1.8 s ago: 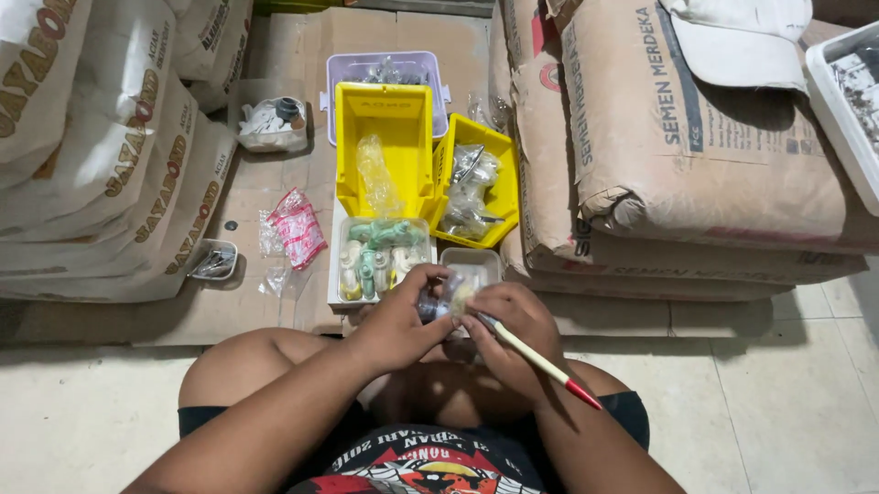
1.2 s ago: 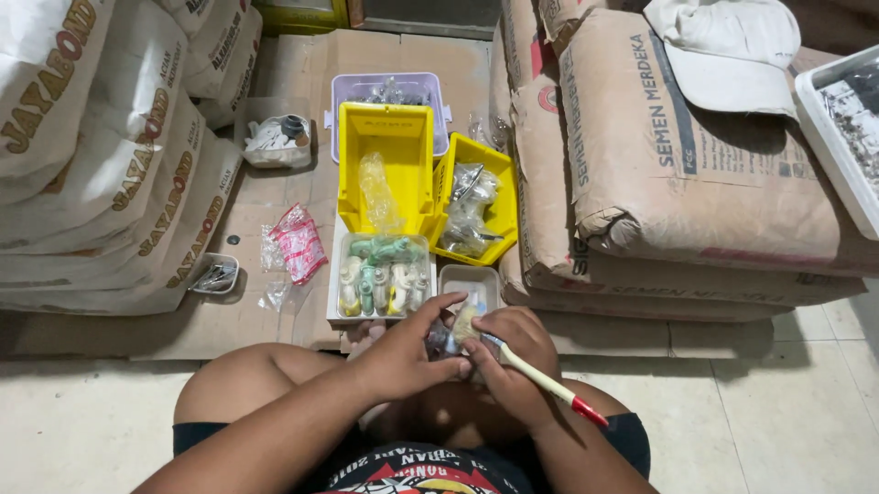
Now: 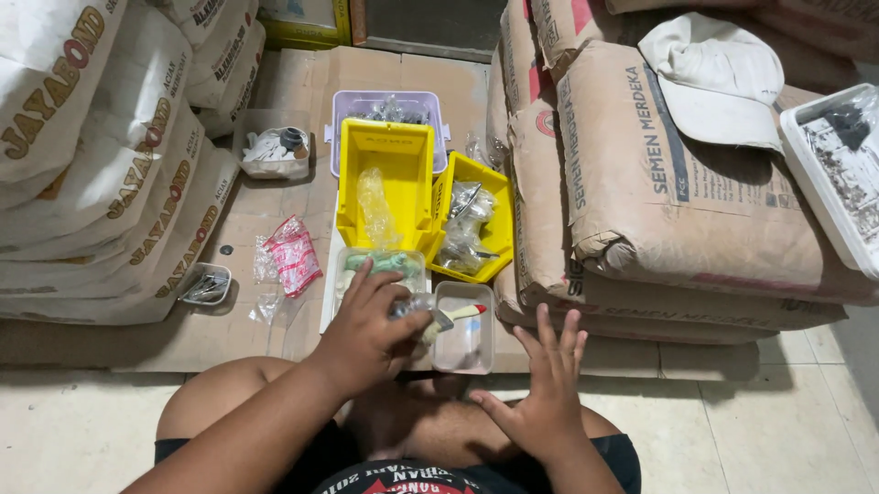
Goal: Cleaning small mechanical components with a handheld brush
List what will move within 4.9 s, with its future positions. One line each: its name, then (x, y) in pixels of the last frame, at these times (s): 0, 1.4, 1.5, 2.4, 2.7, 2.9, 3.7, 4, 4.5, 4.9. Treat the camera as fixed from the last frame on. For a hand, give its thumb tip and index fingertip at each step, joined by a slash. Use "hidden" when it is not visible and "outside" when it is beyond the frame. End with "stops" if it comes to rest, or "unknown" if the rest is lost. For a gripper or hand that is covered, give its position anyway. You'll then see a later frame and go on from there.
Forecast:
cream paintbrush with red tip: (450, 317) (500, 380) (500, 398) (515, 393) (512, 408) (547, 443) (522, 399) (544, 396) (505, 382) (495, 387)
translucent plastic faucet with red dot: (411, 313) (429, 379) (429, 386) (428, 356) (421, 368) (408, 368) (390, 357) (384, 362) (414, 334) (415, 329)
left hand: (422, 348)/(430, 315) (443, 359)/(443, 336) (445, 366)/(445, 342) (435, 384)/(447, 320) (426, 395)/(446, 333) (411, 397)/(430, 336) (399, 383)/(409, 326) (391, 390)/(405, 327) (427, 363)/(430, 308) (433, 351)/(432, 298)
right hand: (469, 399)/(513, 329) (479, 388)/(461, 363) (466, 388)/(446, 372) (460, 382)/(483, 365) (458, 404)/(475, 385) (492, 428)/(509, 410) (461, 392)/(481, 371) (488, 388)/(504, 372) (452, 378)/(469, 357) (448, 377)/(467, 356)

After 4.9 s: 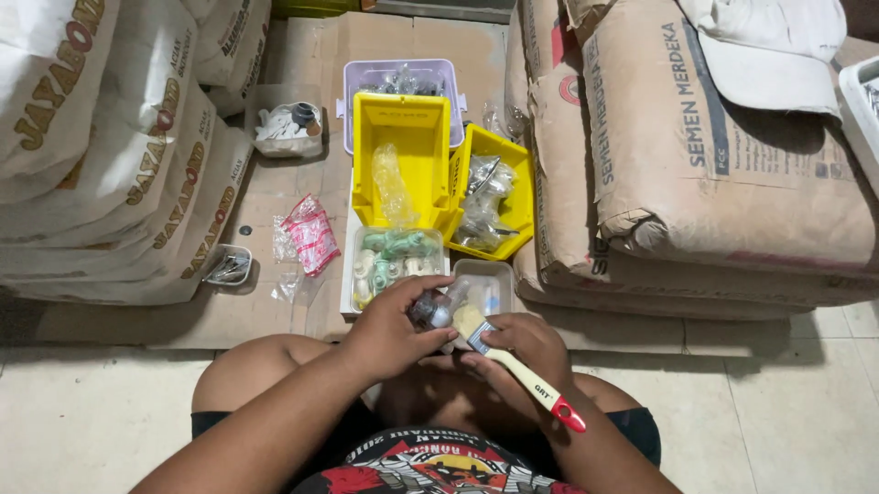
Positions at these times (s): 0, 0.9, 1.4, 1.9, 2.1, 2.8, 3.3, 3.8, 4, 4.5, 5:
cream paintbrush with red tip: (518, 369) (521, 387) (552, 383) (523, 415) (517, 416) (503, 412) (531, 406) (528, 396) (531, 427) (535, 386) (530, 398)
translucent plastic faucet with red dot: (435, 310) (436, 333) (439, 340) (441, 367) (442, 358) (432, 348) (442, 348) (441, 347) (443, 358) (444, 349) (437, 349)
left hand: (454, 331)/(452, 279) (454, 353)/(454, 301) (454, 363)/(443, 330) (455, 380)/(442, 354) (449, 376)/(445, 326) (449, 360)/(435, 319) (454, 363)/(437, 324) (460, 364)/(440, 325) (455, 373)/(445, 329) (464, 365)/(441, 326) (458, 361)/(439, 330)
right hand: (470, 358)/(489, 337) (471, 371)/(493, 354) (497, 363)/(518, 351) (477, 392)/(494, 379) (475, 401)/(495, 377) (466, 393)/(486, 371) (484, 389)/(506, 364) (485, 376)/(505, 356) (481, 399)/(501, 375) (488, 372)/(508, 354) (484, 379)/(501, 361)

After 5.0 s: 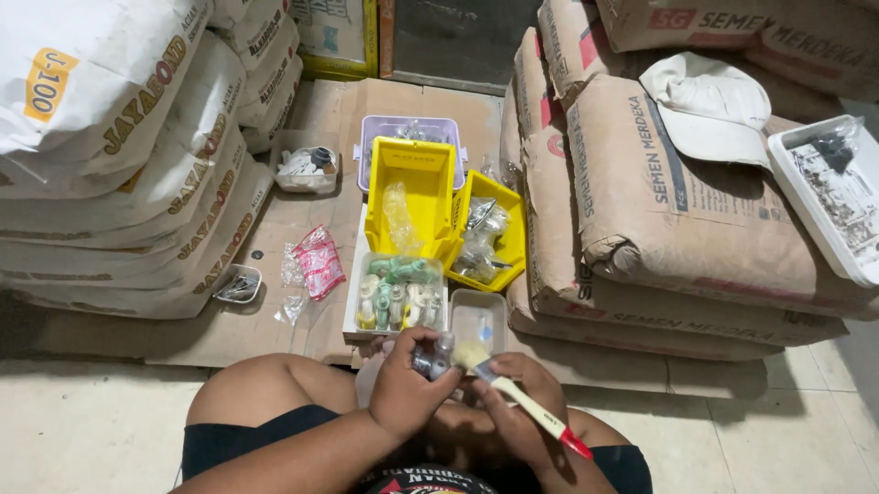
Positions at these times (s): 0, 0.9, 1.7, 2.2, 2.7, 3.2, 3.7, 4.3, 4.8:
cream paintbrush with red tip: (522, 399) (527, 402) (541, 401) (528, 393) (525, 401) (534, 382) (531, 394) (530, 400) (544, 373)
translucent plastic faucet with red dot: (435, 358) (444, 359) (461, 362) stops
left hand: (454, 370)/(438, 341) (453, 360)/(448, 346) (454, 360)/(451, 334) stops
right hand: (479, 382)/(495, 365) (487, 381)/(502, 365) (496, 382)/(511, 365) (486, 377)/(502, 362) (482, 381)/(499, 360) (491, 369)/(502, 352) (485, 377)/(495, 360) (483, 379)/(497, 364) (498, 363)/(508, 347)

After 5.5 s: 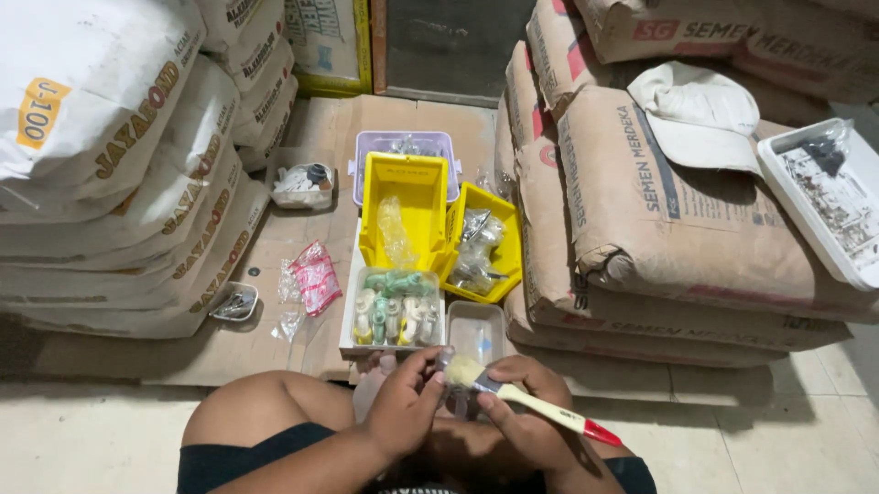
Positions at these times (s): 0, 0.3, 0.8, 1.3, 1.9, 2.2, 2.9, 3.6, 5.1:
cream paintbrush with red tip: (532, 402) (529, 398) (534, 388) (526, 385) (516, 377) (527, 374) (548, 366) (546, 379) (526, 406)
translucent plastic faucet with red dot: (452, 377) (452, 375) (448, 374) (449, 371) (442, 353) (453, 356) (457, 328) (463, 344) (447, 372)
left hand: (442, 372)/(448, 348) (445, 374)/(452, 350) (451, 375)/(444, 352) (444, 369)/(444, 339) (442, 350)/(443, 319) (455, 360)/(447, 307) (457, 344)/(459, 289) (464, 357)/(465, 310) (447, 349)/(453, 340)
right hand: (482, 386)/(492, 370) (481, 383)/(493, 365) (486, 375)/(497, 359) (492, 370)/(492, 360) (481, 360)/(482, 341) (494, 353)/(491, 330) (522, 357)/(516, 338) (510, 363)/(517, 361) (497, 402)/(504, 386)

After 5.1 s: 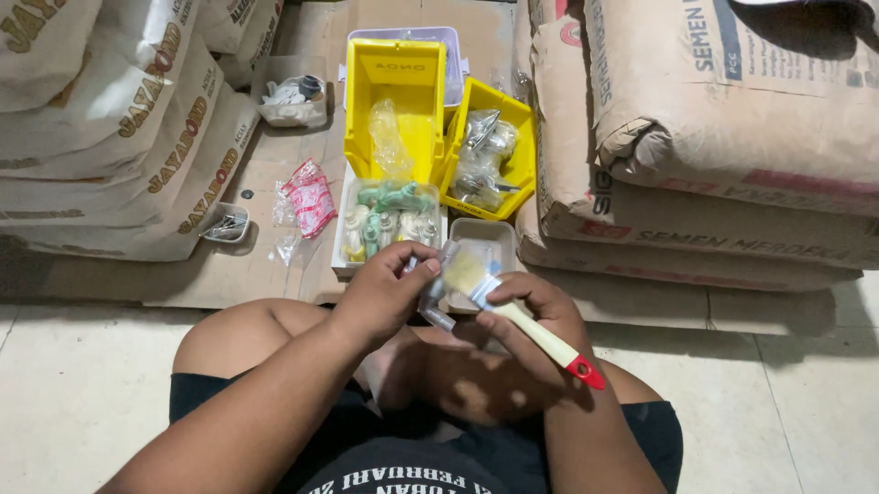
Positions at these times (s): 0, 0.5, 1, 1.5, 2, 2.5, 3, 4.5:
cream paintbrush with red tip: (523, 322) (514, 336) (512, 327) (517, 316) (502, 340) (510, 317) (512, 318) (503, 326)
left hand: (433, 262)/(442, 254) (434, 261)/(437, 243) (435, 254)/(438, 235) (421, 249)/(435, 236) (428, 261)/(441, 247) (419, 255)/(434, 245) stops
right hand: (488, 318)/(497, 300) (471, 338)/(476, 319) (470, 324)/(480, 307) (478, 313)/(485, 296) (466, 336)/(471, 319) (470, 316)/(480, 300) (472, 313)/(482, 300) (466, 318)/(474, 306)

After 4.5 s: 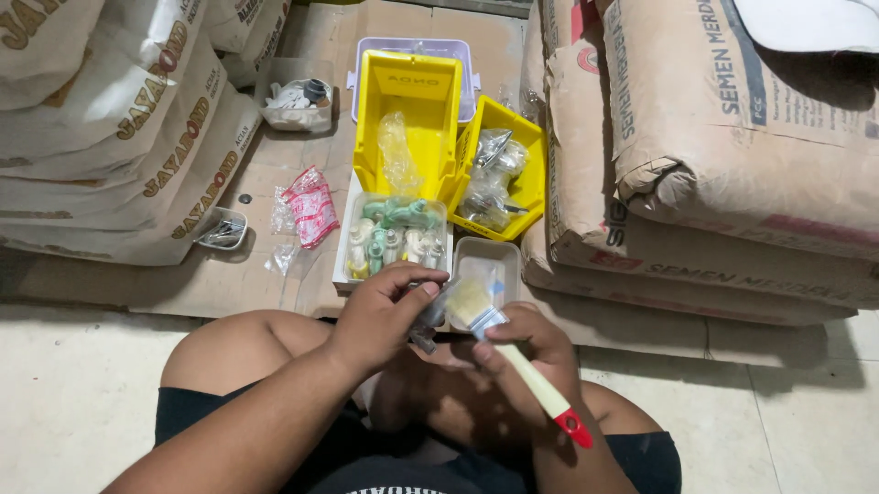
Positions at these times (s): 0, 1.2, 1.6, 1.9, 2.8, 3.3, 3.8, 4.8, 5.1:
cream paintbrush with red tip: (519, 362) (522, 363) (523, 358) (519, 357) (525, 349) (510, 362) (496, 379) (497, 358) (484, 371)
left hand: (434, 287)/(446, 276) (437, 285)/(452, 280) (442, 290)/(457, 289) (438, 284)/(454, 278) (440, 288)/(447, 271) (439, 290)/(450, 280) (434, 287)/(444, 278) (420, 299)/(433, 287) (420, 297)/(432, 289)
right hand: (480, 351)/(489, 340) (487, 343)/(496, 339) (487, 340)/(494, 336) (479, 344)/(486, 338) (490, 331)/(500, 324) (472, 345)/(483, 340) (462, 357)/(470, 351) (463, 340)/(472, 335) (453, 351)/(463, 347)

